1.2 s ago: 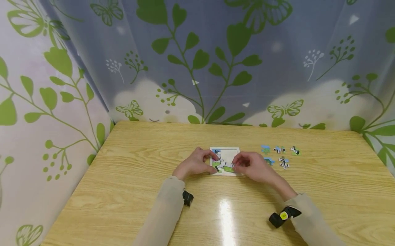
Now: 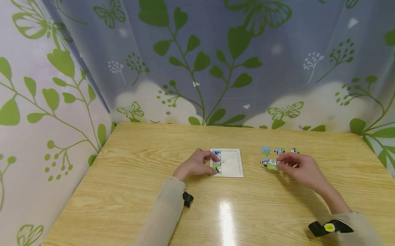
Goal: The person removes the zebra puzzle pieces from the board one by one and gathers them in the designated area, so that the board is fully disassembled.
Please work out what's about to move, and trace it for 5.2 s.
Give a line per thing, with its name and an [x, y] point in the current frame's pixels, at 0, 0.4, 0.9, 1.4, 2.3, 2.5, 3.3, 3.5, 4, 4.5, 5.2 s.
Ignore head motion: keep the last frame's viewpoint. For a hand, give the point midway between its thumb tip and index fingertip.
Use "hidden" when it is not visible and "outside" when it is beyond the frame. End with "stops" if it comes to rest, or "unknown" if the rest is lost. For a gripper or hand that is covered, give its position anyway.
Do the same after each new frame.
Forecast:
puzzle piece with zebra legs on grass: [272, 165] [288, 166] [301, 167] stops
blue corner puzzle piece with zebra head: [217, 154] [217, 154] [217, 154] [217, 154] [217, 154] [217, 154] [217, 154] [216, 154] [216, 154] [216, 153] [241, 154]
left hand: [216, 166] [216, 166] [216, 166] [216, 165] [215, 154] stops
right hand: [273, 162] [289, 162] [300, 162] [298, 160] [254, 154] [245, 153] [220, 155] [220, 156] [220, 156] [219, 154] [243, 155]

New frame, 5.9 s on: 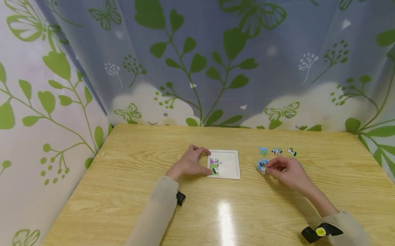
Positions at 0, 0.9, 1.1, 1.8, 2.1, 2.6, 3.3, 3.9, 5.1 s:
blue corner puzzle piece with zebra head: [263, 167] [267, 176] stops
puzzle piece with pink zebra muzzle: [215, 162] [215, 162] [215, 162] [215, 162] [215, 162] [215, 161] [215, 160] [217, 159] [268, 167]
right hand: [263, 167] [267, 171] [265, 167] [233, 157] [221, 157] [217, 160] [217, 158] [220, 156] [268, 163]

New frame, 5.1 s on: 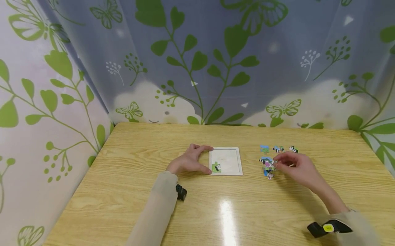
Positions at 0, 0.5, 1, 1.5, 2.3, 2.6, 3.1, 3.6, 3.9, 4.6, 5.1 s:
puzzle piece with pink zebra muzzle: [269, 165] [282, 173] stops
green corner puzzle piece with hoof: [216, 167] [216, 167] [216, 167] [216, 167] [216, 167] [216, 167] [216, 166] [216, 164] [219, 164] [247, 161] [267, 164]
right hand: [269, 161] [281, 168] [283, 169] [278, 163] [235, 156] [223, 159] [216, 163] [218, 161] [221, 159] [246, 156] [266, 159]

